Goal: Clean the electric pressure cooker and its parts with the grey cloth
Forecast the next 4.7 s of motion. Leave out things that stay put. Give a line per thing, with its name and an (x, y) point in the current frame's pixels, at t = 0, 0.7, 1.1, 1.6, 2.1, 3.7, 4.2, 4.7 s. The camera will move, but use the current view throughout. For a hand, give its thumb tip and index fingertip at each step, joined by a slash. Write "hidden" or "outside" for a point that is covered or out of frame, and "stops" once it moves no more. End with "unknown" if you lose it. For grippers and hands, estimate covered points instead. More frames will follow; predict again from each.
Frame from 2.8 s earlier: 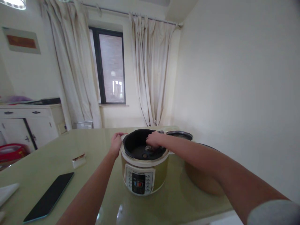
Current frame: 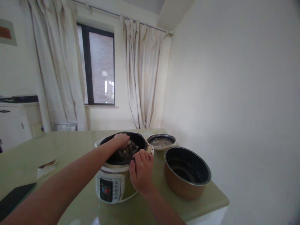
grey cloth: (127, 151) (115, 157) (118, 151) (125, 158) (117, 155) (121, 152) (123, 156) hidden
left hand: (131, 148)/(131, 144) (115, 161)/(120, 160) (126, 146)/(125, 151) (138, 152)/(140, 153) (117, 161)/(120, 162) (126, 143)/(127, 145) (132, 158)/(132, 157) unknown

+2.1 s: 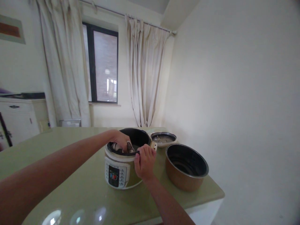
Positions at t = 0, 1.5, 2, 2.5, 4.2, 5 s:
grey cloth: (123, 148) (125, 146) (128, 150) hidden (133, 147) (132, 147)
left hand: (123, 153)/(126, 154) (130, 139)/(131, 140) (136, 152)/(135, 151) unknown

